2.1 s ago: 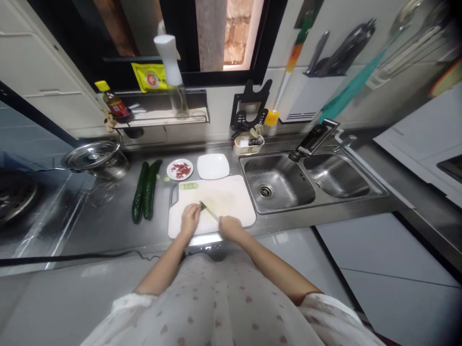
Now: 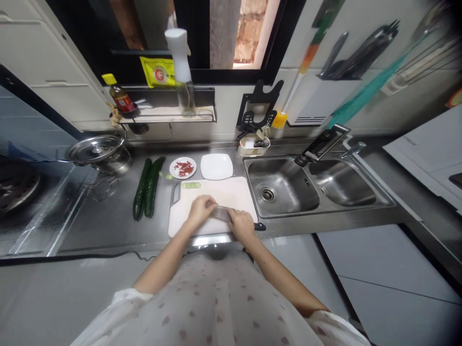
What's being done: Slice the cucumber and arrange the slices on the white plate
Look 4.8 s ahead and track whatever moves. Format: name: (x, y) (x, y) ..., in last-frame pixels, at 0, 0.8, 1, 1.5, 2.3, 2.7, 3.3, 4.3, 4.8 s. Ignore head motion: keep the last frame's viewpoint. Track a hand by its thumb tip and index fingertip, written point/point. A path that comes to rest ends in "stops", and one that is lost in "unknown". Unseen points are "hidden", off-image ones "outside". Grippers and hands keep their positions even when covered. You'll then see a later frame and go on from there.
kitchen knife with black handle: (231, 214) (232, 212) (232, 211) (232, 211) (228, 210) (225, 211) (222, 207) (213, 212) (212, 212)
thin cucumber slice: (214, 205) (199, 186) stops
left hand: (215, 204)/(215, 204) (198, 186)/(198, 185) (197, 185)/(199, 183) (198, 186)/(200, 187) (194, 202)/(195, 200) (196, 206)/(198, 204) (199, 206)/(201, 205) (203, 211)/(205, 209) (202, 211)/(205, 208)
right hand: (231, 219)/(229, 212) (238, 218)/(238, 210) (239, 219)/(238, 211) (239, 218)/(238, 211) (235, 217)/(235, 212) (233, 218)/(232, 214) (230, 215)/(229, 215) (220, 218)/(221, 219) (218, 218)/(219, 220)

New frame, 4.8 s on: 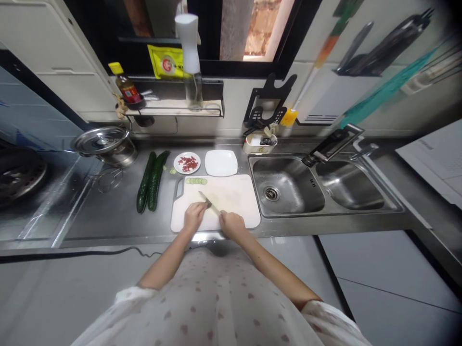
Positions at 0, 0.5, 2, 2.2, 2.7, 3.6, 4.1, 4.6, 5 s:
right hand: (221, 215)/(222, 217) (221, 216)/(221, 217) (220, 214)/(218, 215) (218, 211)/(216, 212) (218, 212)/(217, 213) (218, 212)/(217, 213) (216, 209)/(214, 210) (218, 213)/(217, 214) (216, 210)/(214, 211)

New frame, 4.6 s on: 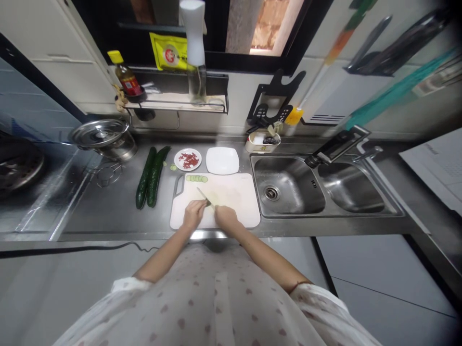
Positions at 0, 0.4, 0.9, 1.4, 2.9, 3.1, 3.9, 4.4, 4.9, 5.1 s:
kitchen knife with black handle: (212, 204) (209, 201) (208, 201) (214, 206) (216, 208) (219, 211) (211, 203) (216, 209) (222, 213) (222, 208)
right hand: (219, 211)/(217, 212) (217, 209)/(214, 209) (214, 207)/(212, 208) (222, 217)/(219, 216) (224, 218)/(222, 218) (226, 219)/(224, 220) (218, 210)/(216, 211) (223, 217)/(221, 217) (229, 220)/(228, 221) (230, 217)/(230, 217)

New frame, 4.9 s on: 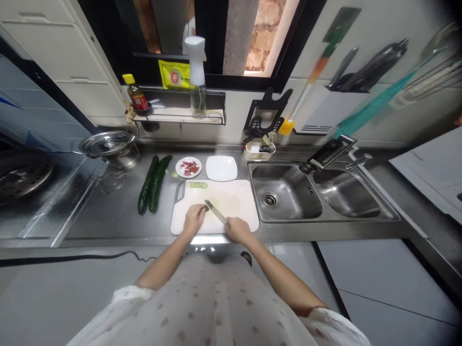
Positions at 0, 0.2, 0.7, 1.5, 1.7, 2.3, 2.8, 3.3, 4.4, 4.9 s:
kitchen knife with black handle: (221, 217) (221, 213) (225, 212) (231, 211) (233, 212) (235, 213) (235, 212) (235, 212) (228, 210) (219, 207)
thin cucumber slice: hidden hidden hidden (216, 201) (208, 193) (208, 186) stops
left hand: (204, 209)/(206, 207) (204, 209)/(206, 207) (193, 203)/(193, 198) (215, 200)/(215, 201) (207, 193)/(206, 192) (205, 185)/(207, 184) (205, 184)/(208, 183) (204, 187)/(208, 186) (195, 203)/(196, 201) (202, 210)/(204, 207)
right hand: (228, 224)/(227, 226) (229, 220)/(229, 222) (233, 218)/(231, 212) (234, 216)/(234, 208) (238, 218)/(239, 210) (241, 220)/(242, 212) (242, 219)/(242, 212) (241, 218)/(242, 212) (234, 215)/(233, 214) (223, 214)/(224, 218)

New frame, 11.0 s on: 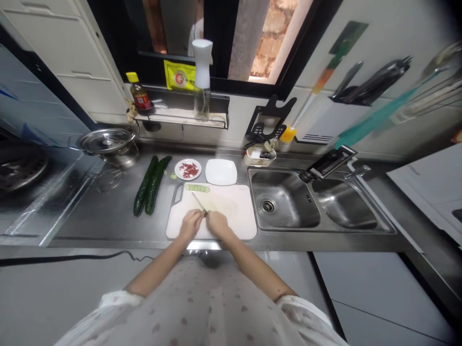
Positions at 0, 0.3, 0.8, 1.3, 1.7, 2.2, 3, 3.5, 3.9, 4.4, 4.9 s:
kitchen knife with black handle: (205, 210) (210, 216) (205, 211) (205, 211) (212, 217) (206, 210) (210, 214) (215, 222) (219, 221) (223, 215) (226, 218)
left hand: (202, 216)/(206, 214) (202, 216)/(206, 214) (203, 216)/(206, 214) (202, 216)/(206, 214) (203, 215)/(206, 214) (203, 215)/(206, 214) (202, 215)/(206, 213) (202, 214)/(205, 213) (201, 214)/(204, 211) (197, 209)/(199, 206) (217, 208)/(217, 204)
right hand: (209, 216)/(208, 217) (216, 224)/(214, 225) (212, 218)/(210, 219) (212, 218)/(210, 219) (218, 225)/(217, 226) (212, 217)/(211, 218) (217, 222)/(215, 223) (222, 229)/(220, 231) (225, 228)/(225, 230) (231, 223)/(229, 218) (228, 223)/(228, 212)

